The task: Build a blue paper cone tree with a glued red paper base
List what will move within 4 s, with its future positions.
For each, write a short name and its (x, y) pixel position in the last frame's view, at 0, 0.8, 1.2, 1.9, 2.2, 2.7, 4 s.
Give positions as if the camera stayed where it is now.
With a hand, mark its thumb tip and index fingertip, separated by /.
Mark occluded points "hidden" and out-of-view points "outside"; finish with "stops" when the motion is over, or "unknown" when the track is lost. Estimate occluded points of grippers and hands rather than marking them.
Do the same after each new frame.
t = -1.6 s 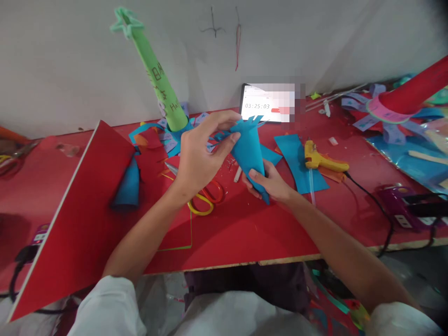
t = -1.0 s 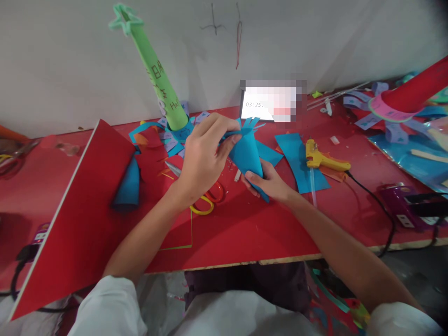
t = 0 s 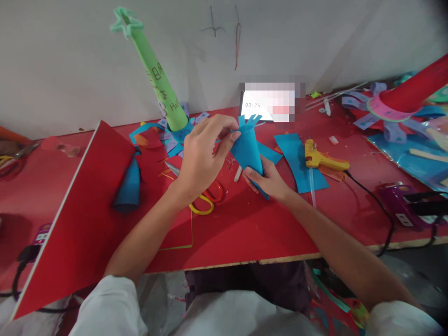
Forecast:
blue paper cone with fringed base: (248, 152) (247, 155) (248, 162) (247, 155) (247, 156) (247, 151) (245, 151)
left hand: (242, 133)/(240, 135) (245, 139)/(237, 144) (246, 132)/(242, 145) (251, 139)/(233, 160) (255, 145)/(234, 155) (246, 132)/(230, 151) (243, 133)/(234, 148)
right hand: (243, 168)/(244, 165) (242, 171)/(244, 171) (237, 177)/(242, 165) (246, 169)/(247, 152) (244, 170)/(246, 151) (245, 165)/(249, 148) (244, 169)/(245, 149)

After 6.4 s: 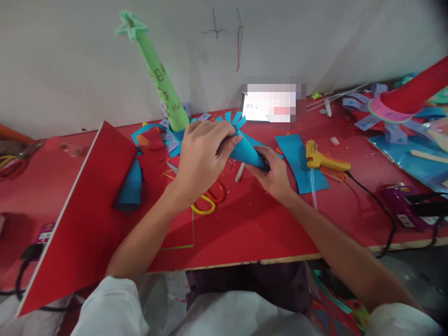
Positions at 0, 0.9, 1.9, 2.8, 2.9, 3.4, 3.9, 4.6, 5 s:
blue paper cone with fringed base: (245, 150) (242, 153) (248, 150) (219, 123) stops
scissors with yellow and red handles: (204, 195) (204, 195) (204, 195) (204, 195) (187, 183) (183, 184) (183, 191) (153, 200) (145, 197)
left hand: (242, 135)/(233, 145) (235, 130)/(224, 145) (233, 160)/(240, 138) (229, 176)/(227, 164) (233, 201)/(232, 183) (203, 210)/(197, 194) (167, 207)/(169, 202) (135, 219)/(137, 213) (131, 219)/(131, 214)
right hand: (246, 166)/(248, 150) (244, 166)/(247, 150) (277, 150)/(277, 136) (259, 168)/(250, 155) (259, 168)/(250, 155) (250, 166)/(244, 157) (244, 171)/(235, 166) (174, 197)/(166, 184) (183, 193)/(177, 190)

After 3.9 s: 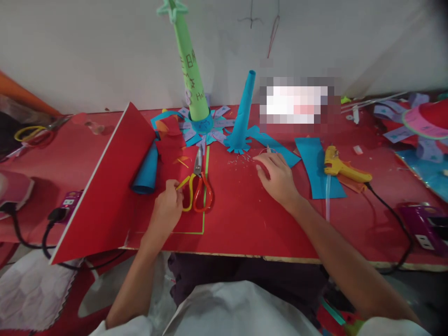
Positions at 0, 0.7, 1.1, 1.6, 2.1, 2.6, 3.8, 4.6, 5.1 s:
scissors with yellow and red handles: (197, 178) (169, 182) (162, 179) (163, 178) (170, 179) (180, 184) stops
red flower-shaped paper base: (183, 170) (183, 170) (183, 174) (186, 168) (191, 172) (251, 147) (240, 180) (246, 186) (247, 184)
yellow hot glue gun: (338, 165) (338, 165) (338, 165) (338, 165) (338, 165) (338, 165) (335, 162) (366, 149) (389, 152)
left hand: (180, 192)/(181, 187) (152, 197)/(153, 192) (147, 197)/(147, 193) (149, 196)/(148, 192) (154, 195)/(153, 192) (161, 192)/(161, 191) (240, 181)/(246, 166) (238, 183)/(246, 171) (245, 183)/(255, 174)
right hand: (260, 167)/(251, 161) (187, 183)/(180, 170) (196, 180)/(190, 177) (190, 178)/(181, 174) (206, 181)/(200, 178) (261, 153)/(260, 151) (344, 175)/(342, 160) (352, 159)/(359, 151) (371, 154)/(371, 161)

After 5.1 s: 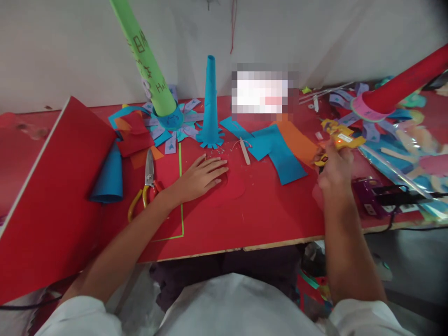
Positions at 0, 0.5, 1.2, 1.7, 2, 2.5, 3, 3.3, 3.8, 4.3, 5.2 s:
yellow hot glue gun: (340, 137) (302, 137) (251, 137) (241, 150) (238, 149) (238, 149) (243, 150) (245, 151) (244, 152) (241, 155) (236, 160)
left hand: (220, 179)/(229, 170) (210, 177)/(213, 162) (215, 182)/(215, 178) (212, 177)/(212, 182) (212, 173)/(211, 179) (187, 152)/(187, 155) (212, 180)/(214, 167) (202, 170)/(211, 166) (190, 160)/(189, 157) (176, 151)/(179, 143) (200, 171)/(214, 165)

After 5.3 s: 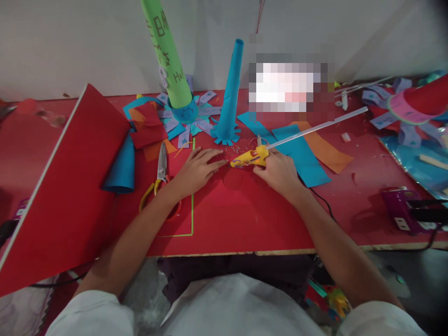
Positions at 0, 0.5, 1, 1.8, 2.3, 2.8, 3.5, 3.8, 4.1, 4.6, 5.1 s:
yellow hot glue gun: (252, 158) (256, 156) (262, 158) (268, 162) (272, 167) (274, 175) (273, 181) (269, 186) (265, 189) (258, 188) (255, 188)
right hand: (259, 165)/(258, 157) (264, 164)/(261, 158) (270, 165)/(265, 160) (276, 169)/(272, 161) (278, 174)/(276, 167) (281, 182)/(278, 175) (279, 187)/(278, 184) (276, 189)/(272, 186) (271, 190)/(267, 188) (264, 191)/(261, 185) (262, 192)/(258, 184)

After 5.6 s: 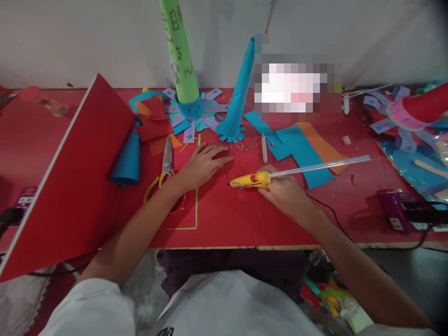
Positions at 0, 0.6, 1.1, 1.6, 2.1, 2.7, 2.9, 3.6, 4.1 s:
yellow hot glue gun: (253, 180) (252, 175) (251, 172) (249, 169) (250, 173) (250, 175) (250, 172) (255, 166) (265, 161)
right hand: (260, 185)/(256, 179) (257, 181)/(257, 172) (258, 179)/(255, 171) (258, 175)/(254, 168) (251, 175)/(248, 174) (251, 174)/(255, 179) (254, 174)/(256, 177) (261, 170)/(258, 169) (262, 165)/(262, 163)

